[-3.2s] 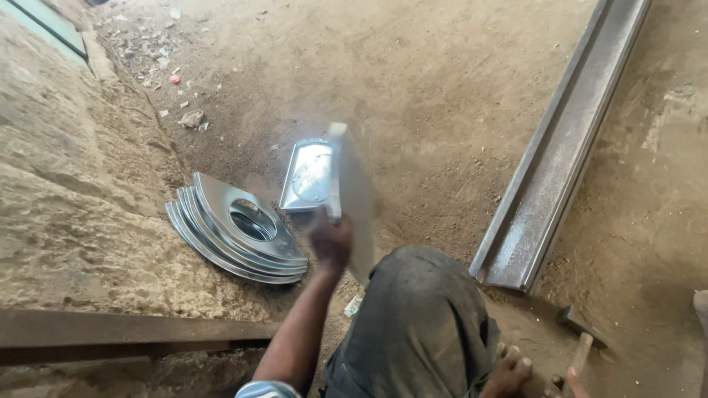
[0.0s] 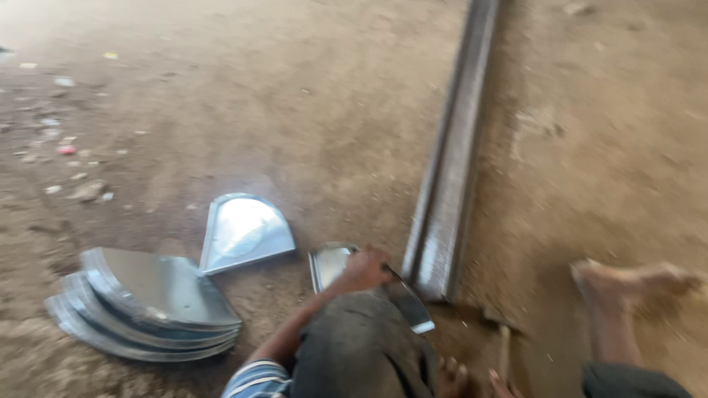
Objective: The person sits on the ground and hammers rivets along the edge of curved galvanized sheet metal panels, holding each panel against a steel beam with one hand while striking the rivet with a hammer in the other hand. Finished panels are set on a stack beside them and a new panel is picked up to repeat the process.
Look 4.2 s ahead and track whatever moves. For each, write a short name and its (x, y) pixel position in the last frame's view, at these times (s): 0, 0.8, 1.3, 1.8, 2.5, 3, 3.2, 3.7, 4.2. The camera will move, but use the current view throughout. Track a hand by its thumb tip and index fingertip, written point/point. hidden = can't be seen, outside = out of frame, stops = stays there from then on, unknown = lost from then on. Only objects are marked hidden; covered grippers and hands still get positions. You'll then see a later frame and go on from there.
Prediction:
wooden-handled hammer: (504, 345) (511, 341) (513, 348) (511, 345) (514, 361) (514, 361) (514, 361) (514, 372) (507, 316)
quarter-circle metal panel with riveted disc: (360, 282) (393, 255) (391, 254) (410, 235) (411, 223) (420, 221) (421, 219) (423, 207) (422, 205)
left hand: (396, 278)/(391, 259) (400, 247)/(391, 239) (343, 259)/(344, 267) (400, 221)/(373, 189) (407, 242)/(397, 201) (423, 223)/(404, 202) (423, 226)/(403, 207) (418, 224)/(397, 203) (416, 219)/(396, 201)
right hand: (488, 360)/(486, 372) (499, 377)/(513, 384) (501, 382)/(517, 380) (491, 367)/(497, 366) (430, 332)/(430, 333) (461, 284)/(461, 285) (458, 284)/(458, 284) (497, 393)/(519, 393) (495, 359)/(494, 370)

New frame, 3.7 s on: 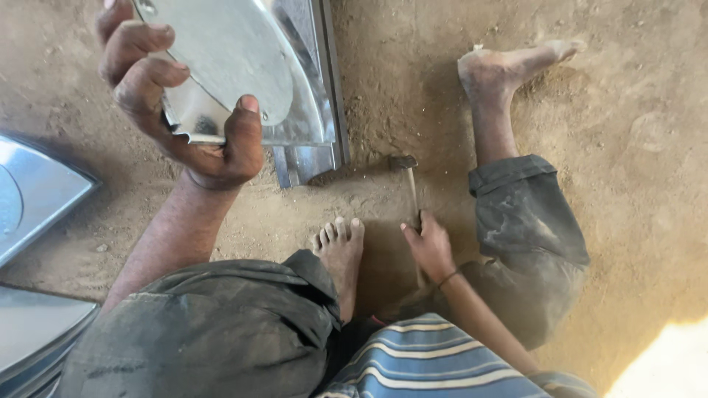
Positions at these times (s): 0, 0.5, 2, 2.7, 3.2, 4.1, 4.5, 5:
wooden-handled hammer: (413, 197) (405, 168) (397, 166) (386, 154) (357, 183) (422, 166) (360, 183) (445, 199)
quarter-circle metal panel with riveted disc: (238, 64) (235, 58) (224, 27) (237, 50) (235, 57) (243, 70) (244, 71) (248, 84)
left hand: (246, 102)/(178, 75) (239, 94)/(173, 70) (229, 77)/(166, 47) (218, 112)/(161, 82) (219, 115)/(160, 79) (212, 120)/(157, 81) (210, 126)/(154, 92) (205, 125)/(140, 77)
right hand: (401, 220)/(418, 210) (402, 217)/(402, 224) (389, 196)/(372, 218) (383, 190)/(372, 211) (379, 207)/(367, 233) (400, 205)/(376, 226) (371, 217)/(360, 242) (414, 231)/(389, 236)

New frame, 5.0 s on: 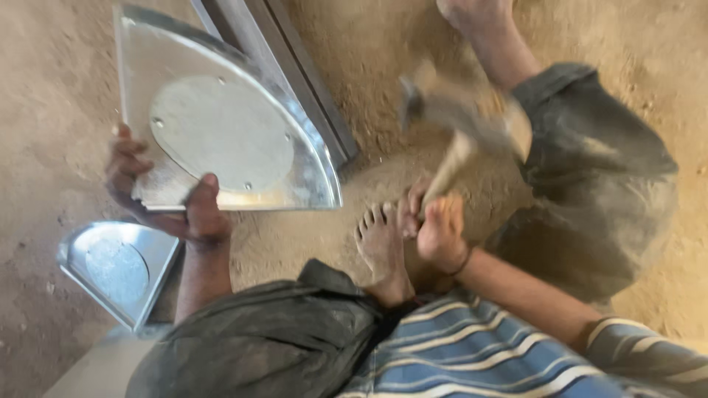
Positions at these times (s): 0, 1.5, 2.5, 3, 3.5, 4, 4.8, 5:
wooden-handled hammer: (454, 157) (379, 159) (389, 153) (375, 176) (386, 171) (398, 137) (415, 140) (384, 166)
quarter-circle metal panel with riveted disc: (219, 130) (226, 137) (212, 126) (217, 129) (229, 139) (234, 143) (235, 153) (234, 151)
left hand: (199, 177)/(138, 161) (203, 182)/(148, 170) (193, 181)/(143, 175) (199, 184)/(145, 175) (202, 190)/(151, 179) (203, 192)/(152, 175) (201, 200)/(151, 189) (202, 203)/(156, 191)
right hand: (431, 200)/(413, 212) (399, 187)/(397, 215) (399, 190)/(395, 216) (394, 201)/(394, 228) (393, 195)/(395, 226) (411, 189)/(402, 212) (416, 180)/(403, 208) (397, 196)/(395, 226)

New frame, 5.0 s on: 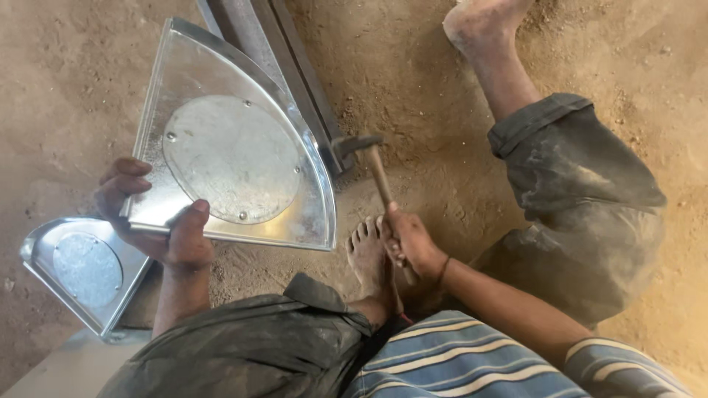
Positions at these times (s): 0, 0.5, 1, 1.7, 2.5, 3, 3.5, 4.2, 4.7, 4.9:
wooden-handled hammer: (379, 179) (373, 191) (377, 141) (403, 157) (436, 134) (368, 165) (413, 142) (378, 181) (397, 141) (362, 176)
quarter-circle metal panel with riveted disc: (232, 155) (237, 163) (238, 167) (242, 172) (241, 174) (237, 169) (238, 168) (242, 175) stops
left hand: (194, 206)/(146, 190) (194, 209)/(145, 189) (194, 214)/(145, 193) (198, 218)/(150, 194) (193, 215)/(145, 191) (199, 213)/(150, 192) (192, 213)/(143, 192) (198, 220)/(148, 194) (192, 226)/(148, 195) (193, 223)/(147, 194)
right hand: (391, 210)/(386, 240) (392, 208)/(388, 237) (390, 182)/(392, 207) (405, 202)/(397, 229) (418, 183)/(400, 205) (389, 190)/(386, 215) (400, 187)/(397, 214) (390, 204)/(389, 229) (401, 189)/(392, 219) (392, 196)/(390, 226)

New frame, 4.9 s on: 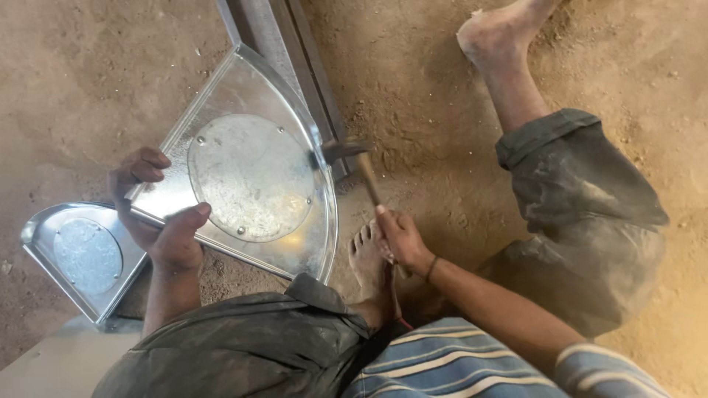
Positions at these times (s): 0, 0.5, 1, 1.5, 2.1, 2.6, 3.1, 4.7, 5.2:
wooden-handled hammer: (368, 180) (426, 141) (451, 148) (381, 163) (366, 171) (410, 159) (374, 186) (421, 190) (418, 184)
quarter-circle metal panel with riveted disc: (250, 176) (253, 182) (252, 182) (250, 179) (251, 178) (253, 177) (250, 169) hidden (265, 207)
left hand: (200, 215)/(157, 183) (194, 216)/(154, 180) (197, 215)/(158, 178) (204, 215)/(160, 178) (203, 220)/(162, 192) (203, 222)/(160, 196) (212, 217)/(160, 199) unknown
right hand: (397, 201)/(393, 231) (423, 202)/(412, 225) (425, 193)/(406, 214) (393, 190)/(391, 221) (393, 186)/(386, 218) (407, 199)/(394, 229) (386, 215)/(386, 243) (409, 221)/(430, 190) (339, 208)/(325, 217)

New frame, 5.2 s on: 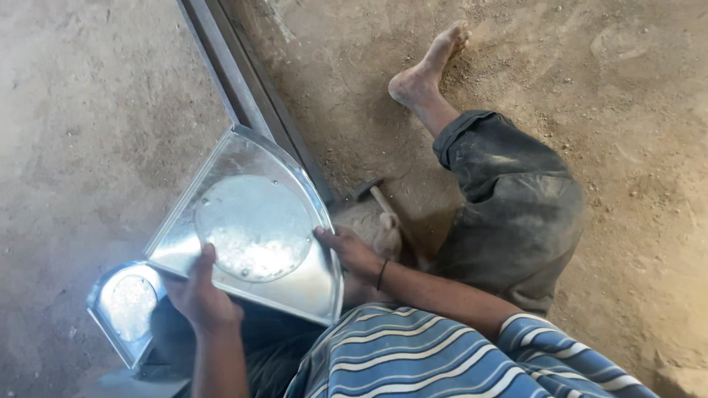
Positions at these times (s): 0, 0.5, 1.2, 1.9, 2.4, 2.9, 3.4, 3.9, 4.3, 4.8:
wooden-handled hammer: (384, 205) (386, 195) (388, 201) (388, 201) (397, 203) (378, 184) (345, 179) (363, 187) (350, 197) (356, 198)
quarter-circle metal panel with riveted disc: (254, 227) (235, 233) (268, 219) (254, 233) (245, 225) (249, 222) (249, 227) (249, 228) (250, 227) (251, 222)
left hand: (219, 249)/(186, 231) (232, 264)/(219, 254) (243, 246)/(208, 228) (218, 243)/(200, 217) (203, 239)/(178, 214) (206, 238)/(186, 209) (203, 241)/(182, 216) stops
right hand: (320, 230)/(313, 244) (388, 202)/(395, 197) (315, 247)/(318, 248) (347, 252)/(345, 244) (424, 220)/(428, 218) (412, 213)/(418, 203) (359, 238)/(361, 240) (364, 230)/(361, 246) (361, 225)/(360, 250) (362, 234)/(361, 261)

